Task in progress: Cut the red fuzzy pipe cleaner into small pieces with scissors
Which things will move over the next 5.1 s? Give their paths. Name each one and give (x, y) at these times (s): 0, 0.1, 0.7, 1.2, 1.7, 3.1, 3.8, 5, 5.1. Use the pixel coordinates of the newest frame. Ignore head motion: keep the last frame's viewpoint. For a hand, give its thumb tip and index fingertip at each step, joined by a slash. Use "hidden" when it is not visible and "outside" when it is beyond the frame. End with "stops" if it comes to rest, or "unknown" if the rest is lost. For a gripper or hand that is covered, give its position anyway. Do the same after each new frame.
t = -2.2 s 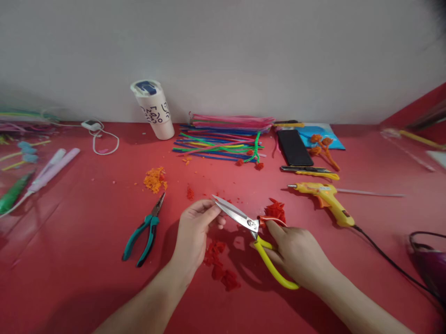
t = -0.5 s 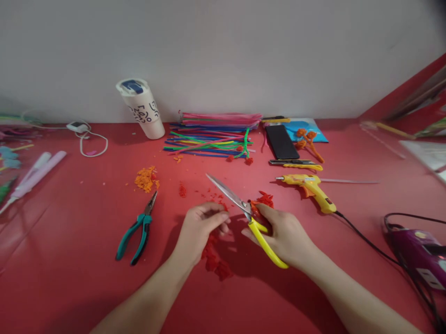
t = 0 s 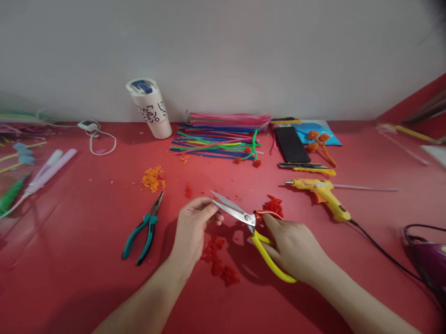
yellow-handled scissors: (251, 224) (251, 224) (249, 226) (247, 225) (247, 226) (258, 221) (266, 216) (246, 224) (246, 224)
small red pipe cleaner piece: (214, 202) (213, 202) (211, 202) (210, 201) (210, 201) (228, 209) (251, 234) (211, 200) (210, 200)
left hand: (218, 205)/(218, 206) (217, 205)/(217, 206) (216, 206)/(216, 208) (215, 206)/(215, 208) (215, 205)/(215, 207) (227, 210)/(227, 210) (251, 238)/(251, 237) (214, 205)/(215, 207) (215, 204)/(215, 206)

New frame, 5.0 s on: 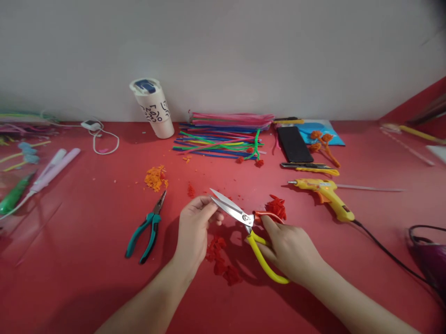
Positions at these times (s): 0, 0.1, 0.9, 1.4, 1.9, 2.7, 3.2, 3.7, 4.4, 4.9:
yellow-handled scissors: (249, 224) (249, 224) (250, 223) (269, 209) (264, 217) (279, 200) (272, 208) (262, 219) (253, 223) (251, 224)
small red pipe cleaner piece: (214, 199) (214, 199) (215, 198) (241, 218) (251, 230) hidden hidden hidden hidden hidden
small red pipe cleaner piece: hidden hidden hidden hidden hidden hidden (252, 228) (252, 231) (218, 198) (215, 198)
left hand: (218, 204)/(219, 206) (218, 203)/(218, 206) (217, 202)/(216, 205) (239, 222)/(239, 226) (243, 236)/(247, 240) (255, 250)/(264, 254) (250, 229)/(249, 232) (249, 234)/(251, 234) (219, 203)/(218, 201) (217, 203)/(215, 203)
right hand: (253, 236)/(263, 232) (252, 237)/(263, 234) (253, 234)/(268, 236) (259, 227)/(264, 233) (258, 233)/(262, 236) (277, 210)/(286, 215) (266, 223)/(271, 227) (255, 234)/(262, 236) (255, 236)/(267, 235) (252, 238)/(266, 234)

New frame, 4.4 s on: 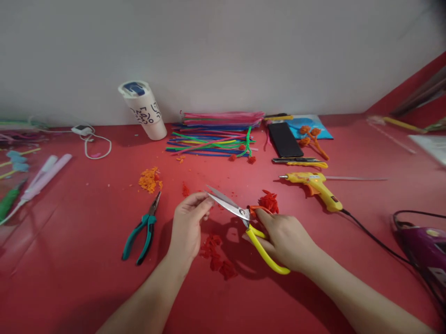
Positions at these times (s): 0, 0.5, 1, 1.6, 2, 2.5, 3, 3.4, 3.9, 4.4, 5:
yellow-handled scissors: (246, 218) (244, 219) (245, 219) (245, 218) (260, 210) (261, 211) (248, 216) (244, 218) (245, 218) (245, 218) (251, 213)
small red pipe cleaner piece: (210, 196) (207, 196) (207, 196) (208, 194) (239, 219) (246, 225) (219, 202) (210, 198) (209, 198) (209, 196) (230, 210)
left hand: (211, 200)/(211, 199) (209, 200)/(207, 201) (210, 200)/(209, 200) (209, 198)/(209, 200) (237, 218)/(237, 218) (247, 230)/(246, 229) (220, 206)/(216, 204) (213, 202)/(210, 200) (212, 202)/(211, 201) (212, 201)/(212, 200) (229, 211)/(229, 212)
right hand: (248, 231)/(260, 229) (246, 233)/(259, 228) (245, 232)/(259, 228) (247, 229)/(262, 230) (250, 222)/(254, 225) (250, 226)/(258, 231) (249, 228)/(259, 224) (246, 232)/(258, 227) (246, 231)/(259, 224) (246, 231)/(262, 228) (246, 225)/(261, 228)

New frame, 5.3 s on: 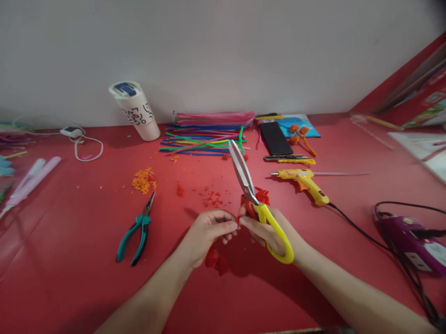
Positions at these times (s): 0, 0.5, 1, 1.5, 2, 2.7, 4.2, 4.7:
yellow-handled scissors: (255, 200) (247, 209) (238, 214) (238, 215) (239, 215) (241, 212) (248, 208) (241, 211)
small red pipe cleaner piece: (238, 222) (235, 219) (202, 196) (200, 195) (200, 195) (204, 194) (237, 222) (219, 207)
left hand: (238, 225)/(239, 227) (237, 224)/(235, 223) (205, 199)/(204, 197) (205, 199)/(203, 199) (205, 198)/(204, 197) (205, 198)/(204, 197) (240, 229)/(238, 229) (218, 207)/(216, 205)
right hand: (239, 220)/(242, 220) (240, 223)/(252, 225) (241, 227)/(253, 223) (240, 226)/(253, 222) (240, 227)/(254, 225) (241, 224)/(253, 219) (242, 225)/(247, 227) (240, 226)/(250, 218)

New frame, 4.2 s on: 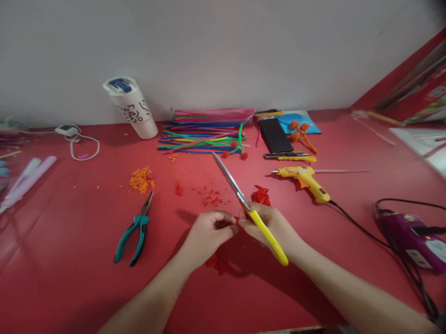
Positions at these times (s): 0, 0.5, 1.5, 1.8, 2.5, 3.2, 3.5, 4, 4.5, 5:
yellow-handled scissors: (247, 207) (241, 209) (235, 216) (235, 215) (240, 207) (259, 193) (250, 201) (254, 202) (255, 200) (256, 197)
small red pipe cleaner piece: (237, 222) (218, 206) (196, 195) (196, 195) (207, 197) (233, 222) (234, 219) (239, 221) hidden hidden
left hand: (240, 228)/(238, 228) (218, 207)/(215, 204) (200, 199)/(199, 201) (200, 200)/(198, 201) (208, 200)/(206, 202) (228, 227)/(232, 232) (232, 225)/(230, 228) (240, 223)/(238, 229) (212, 201)/(210, 212) (209, 231)/(221, 232)
right hand: (241, 224)/(247, 226) (240, 225)/(250, 217) (238, 229)/(249, 223) (237, 228)/(250, 224) (239, 218)/(252, 221) (245, 212)/(252, 218) (239, 221)/(241, 219) (239, 218)/(242, 219) unknown

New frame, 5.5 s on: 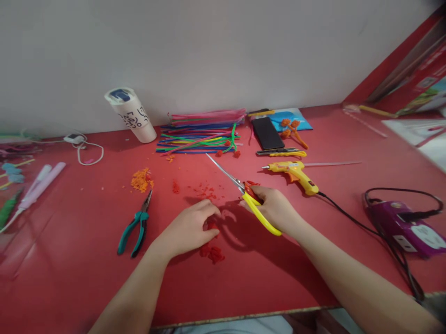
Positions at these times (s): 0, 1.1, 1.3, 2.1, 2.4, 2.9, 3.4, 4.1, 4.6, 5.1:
yellow-handled scissors: (243, 191) (254, 181) (252, 182) (251, 182) (251, 182) (253, 181) (253, 180) (254, 177) (254, 175) (252, 179)
red fuzz clippings: (207, 192) hidden hidden hidden hidden hidden hidden (149, 177) (154, 178) (154, 178)
left hand: (219, 229)/(222, 220) (225, 226)/(230, 179) (221, 235)/(225, 188) (224, 216)/(225, 178) (227, 232)/(235, 188) (238, 224)/(236, 179) (231, 188)/(221, 159) (187, 178)/(185, 155) (206, 166)/(198, 145) (193, 175)/(198, 171)
right hand: (241, 204)/(251, 206) (249, 194)/(255, 197) (248, 195)/(254, 197) (247, 195)/(255, 198) (248, 195)/(253, 198) (249, 194)/(254, 196) (248, 193)/(253, 194) (248, 192)/(252, 192) (249, 190)/(253, 191) (247, 193)/(257, 195)

